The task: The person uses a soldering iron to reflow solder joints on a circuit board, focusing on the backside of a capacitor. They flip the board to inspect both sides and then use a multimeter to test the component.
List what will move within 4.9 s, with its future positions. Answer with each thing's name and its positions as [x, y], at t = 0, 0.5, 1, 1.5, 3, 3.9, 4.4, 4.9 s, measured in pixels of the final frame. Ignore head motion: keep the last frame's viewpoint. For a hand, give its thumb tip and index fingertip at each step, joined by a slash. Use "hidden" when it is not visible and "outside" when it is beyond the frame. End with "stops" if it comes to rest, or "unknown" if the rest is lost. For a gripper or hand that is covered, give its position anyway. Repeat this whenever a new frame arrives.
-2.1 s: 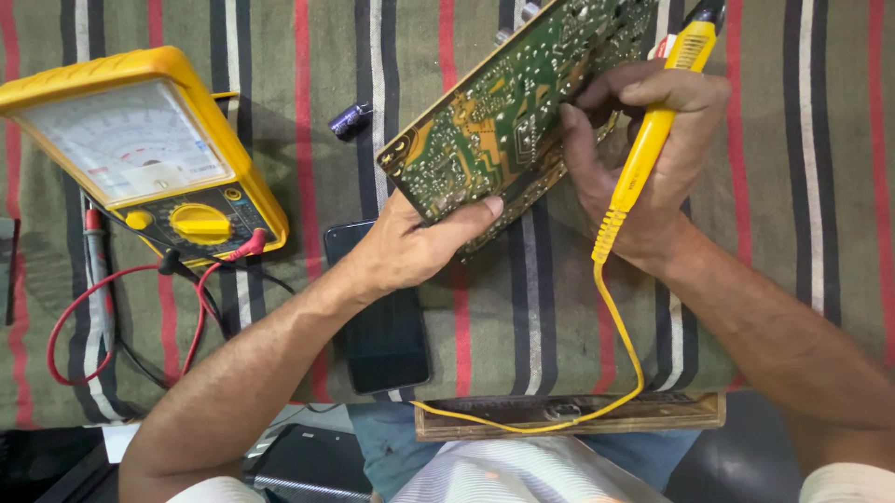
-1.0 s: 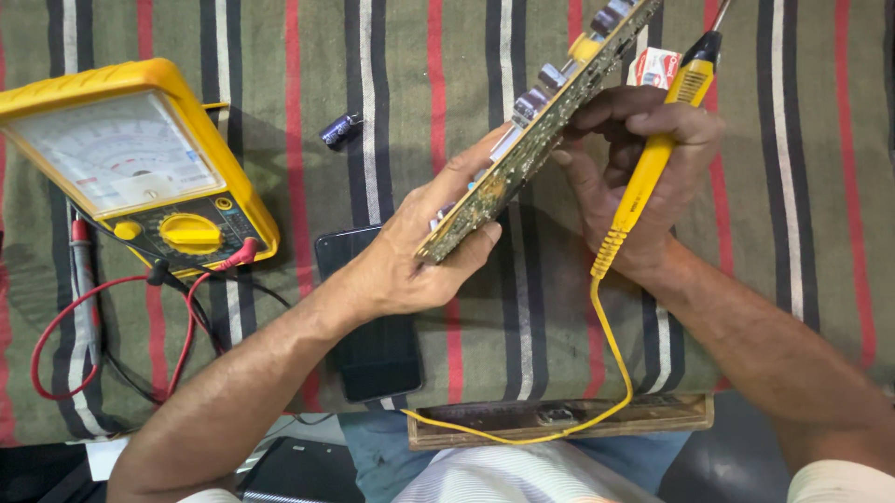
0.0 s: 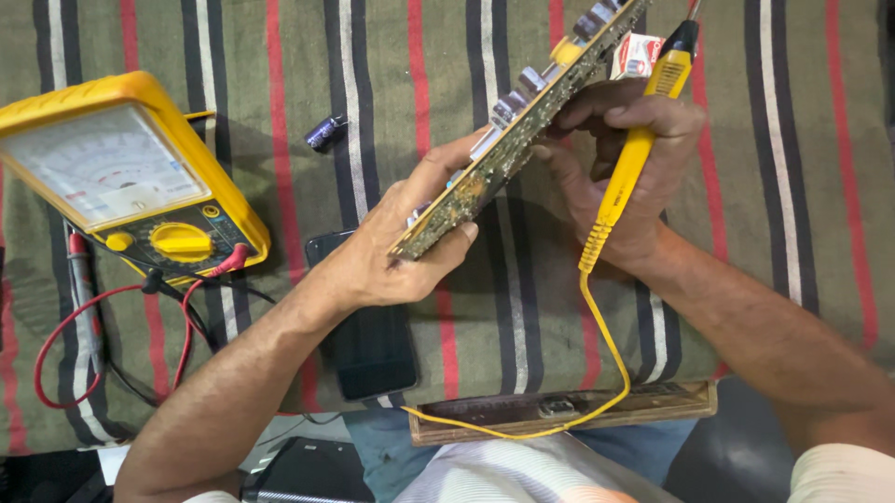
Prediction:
circuit board: [517, 133] [479, 139] [472, 152] [480, 152] [484, 158] [467, 114] [438, 106] [438, 107]
yellow soldering iron: [649, 115] [654, 131] [858, 218] [839, 220] [834, 219] [852, 207] [694, 181] [666, 178]
left hand: [462, 227]/[488, 131] [458, 220]/[478, 168] [446, 253]/[451, 231] [454, 247]/[455, 208] [462, 255]/[466, 227] [450, 197]/[458, 163] [432, 168]/[432, 128] [435, 169]/[435, 129]
right hand: [539, 150]/[620, 115] [586, 142]/[640, 116] outside/[850, 203] [882, 214]/[835, 196] [871, 210]/[831, 204] outside/[856, 207] [692, 177]/[699, 152] [654, 174]/[664, 149]

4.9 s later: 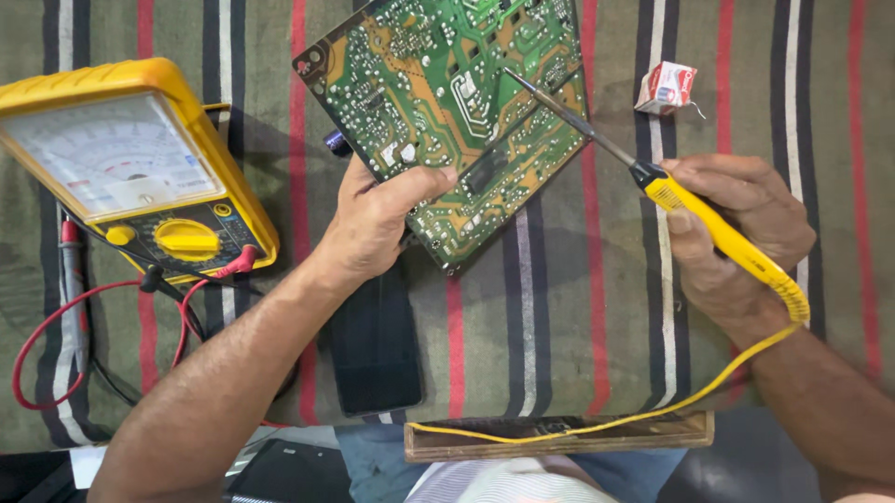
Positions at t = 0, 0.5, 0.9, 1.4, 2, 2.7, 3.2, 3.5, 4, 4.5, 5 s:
yellow soldering iron: [682, 204] [663, 212] [646, 229] [648, 230] [650, 232] [634, 236] [627, 240] [627, 240] [634, 242] [632, 243] [623, 243]
right hand: [671, 200]/[681, 175] [650, 206]/[664, 186] [628, 220]/[640, 205] [629, 225]/[642, 211] [632, 225]/[645, 211] [624, 247]/[627, 215] [618, 255]/[615, 220] [616, 251]/[616, 218] [629, 251]/[627, 215] [623, 260]/[619, 222] [623, 257]/[615, 218]

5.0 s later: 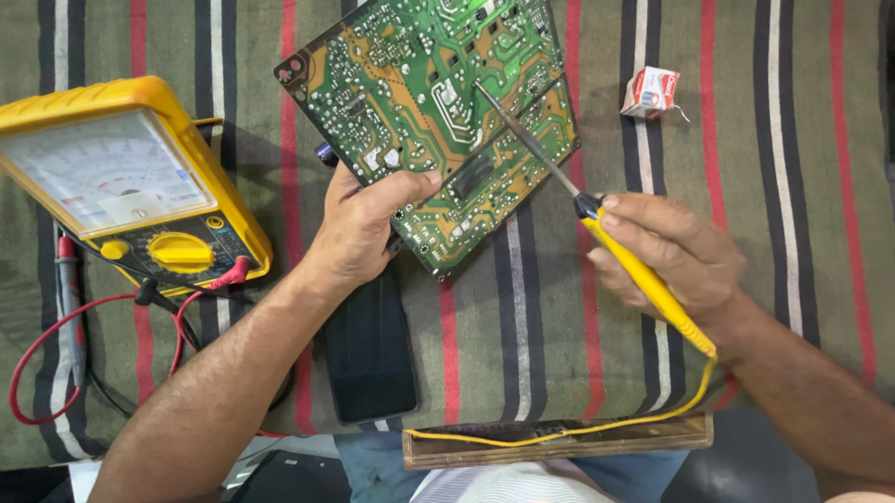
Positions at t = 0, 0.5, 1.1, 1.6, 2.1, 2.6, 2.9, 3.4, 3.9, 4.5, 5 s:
circuit board: [435, 119] [437, 115] [435, 119] [437, 118] [420, 121] [420, 122] [416, 122] [428, 127] stops
yellow soldering iron: [613, 240] [603, 244] [602, 245] [620, 253] [801, 289] [794, 292] [793, 291] [802, 279] [661, 228] [641, 232] [618, 246]
left hand: [427, 182]/[427, 140] [428, 179]/[429, 137] [427, 182]/[430, 140] [426, 182]/[423, 135] [414, 193]/[413, 142] [414, 197]/[415, 148] [415, 197]/[413, 148] [423, 187]/[418, 148] stops
right hand: [613, 254]/[604, 216] [602, 266]/[593, 225] [614, 259]/[598, 221] [647, 270]/[626, 233] [811, 290]/[809, 269] [805, 288]/[795, 275] [804, 285]/[794, 270] [815, 286]/[806, 267] [670, 218]/[667, 198] [645, 221]/[644, 204] [619, 251]/[617, 220]

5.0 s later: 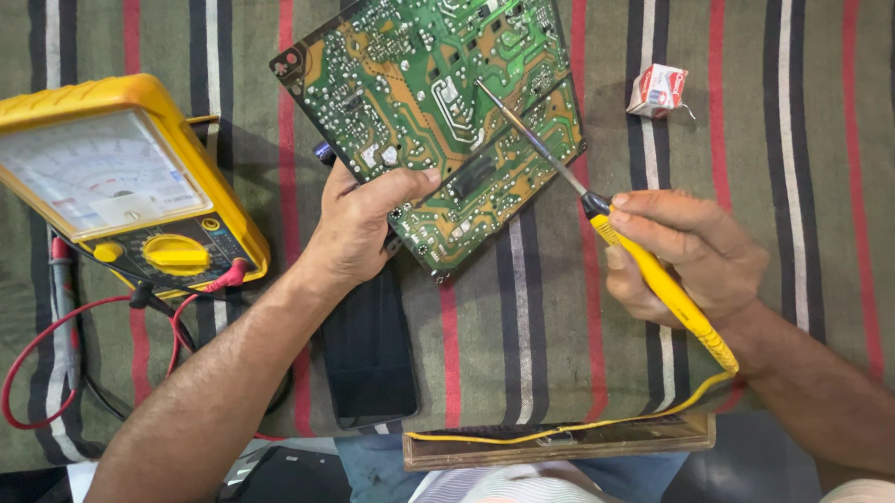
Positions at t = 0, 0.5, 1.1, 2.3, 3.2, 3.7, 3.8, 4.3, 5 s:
yellow soldering iron: [625, 240] [616, 244] [621, 246] [620, 246] [621, 246] [607, 251] [600, 253] [610, 249] [621, 249]
right hand: [626, 246]/[625, 214] [643, 249]/[617, 213] [620, 242]/[618, 218] [625, 266]/[608, 230] [618, 258]/[610, 224] [617, 230]/[595, 250] [625, 225]/[591, 237] [607, 232]/[604, 250] [624, 260]/[617, 232]

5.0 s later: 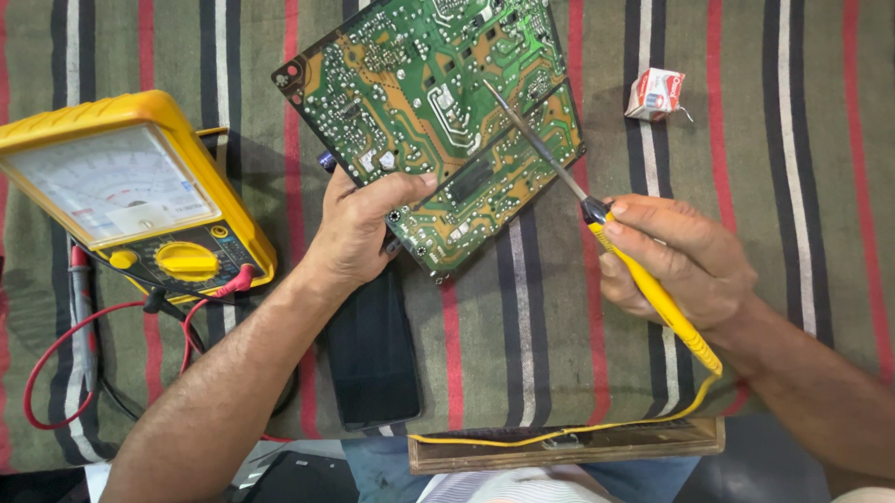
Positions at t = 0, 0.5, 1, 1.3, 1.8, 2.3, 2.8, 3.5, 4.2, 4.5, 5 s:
circuit board: [438, 122] [438, 121] [440, 120] [439, 120] [442, 121] [441, 122] [450, 133] [456, 148] [393, 151] [399, 147] [583, 205]
yellow soldering iron: [621, 246] [617, 243] [617, 243] [628, 246] [626, 246] [677, 258] [844, 127] [855, 142] [855, 145] [854, 148] [838, 139]
left hand: [424, 184]/[427, 142] [421, 182]/[429, 139] [422, 184]/[430, 147] [421, 186]/[429, 148] [422, 188]/[430, 150] [421, 190]/[428, 154] [413, 192]/[431, 141] [403, 207]/[424, 150] [321, 215]/[340, 143] [327, 213]/[341, 144] [497, 297]/[553, 257]
right hand: [624, 257]/[616, 229] [617, 267]/[602, 230] [634, 266]/[612, 228] [638, 270]/[622, 235] [632, 261]/[621, 227] [674, 253]/[679, 234] [831, 114]/[855, 76] [824, 115]/[833, 79] [863, 146]/[829, 96] [863, 149]/[825, 97] outside/[830, 89]

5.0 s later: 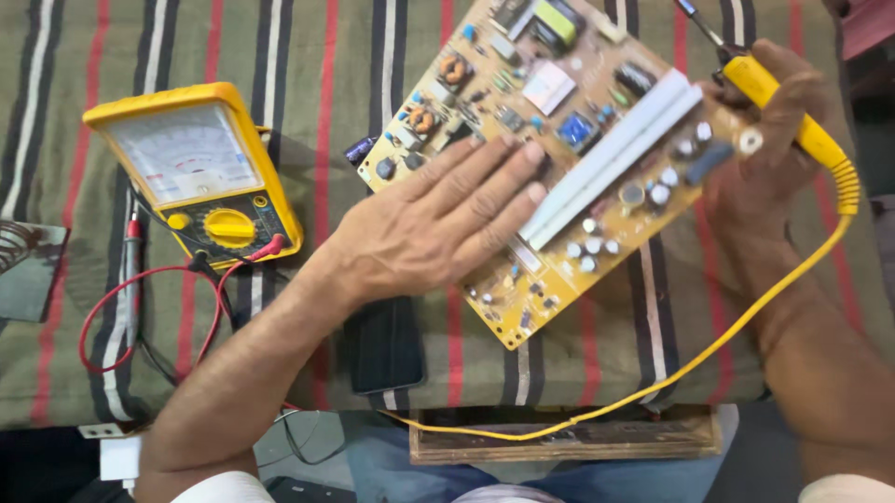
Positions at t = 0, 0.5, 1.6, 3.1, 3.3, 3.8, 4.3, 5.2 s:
circuit board: [559, 151] [561, 185] [561, 171] [464, 122] [449, 118] [555, 157] stops
yellow soldering iron: [766, 95] [754, 117] [773, 116] [768, 120] [703, 124] [724, 110] [809, 172] [704, 90]
dark blue capacitor: [359, 149] [359, 149] [359, 149] [359, 149] [359, 149] [359, 149] [387, 139] [449, 115]
small red and white solder box: [633, 104] [633, 104] [633, 104] [633, 104] [633, 104] [687, 88] stops
left hand: [488, 225]/[531, 176] [516, 258]/[568, 224] [516, 240]/[575, 216] [460, 182]/[480, 136] [449, 166]/[465, 121] [571, 212]/[561, 191] [452, 130]/[439, 98] [459, 133]/[465, 97]
right hand: [806, 77]/[757, 59] [783, 125]/[742, 96] [791, 126]/[766, 95] [737, 80]/[735, 61] [637, 118]/[681, 76] [671, 107]/[691, 83] [714, 85]/[736, 73] [740, 79]/[709, 105]

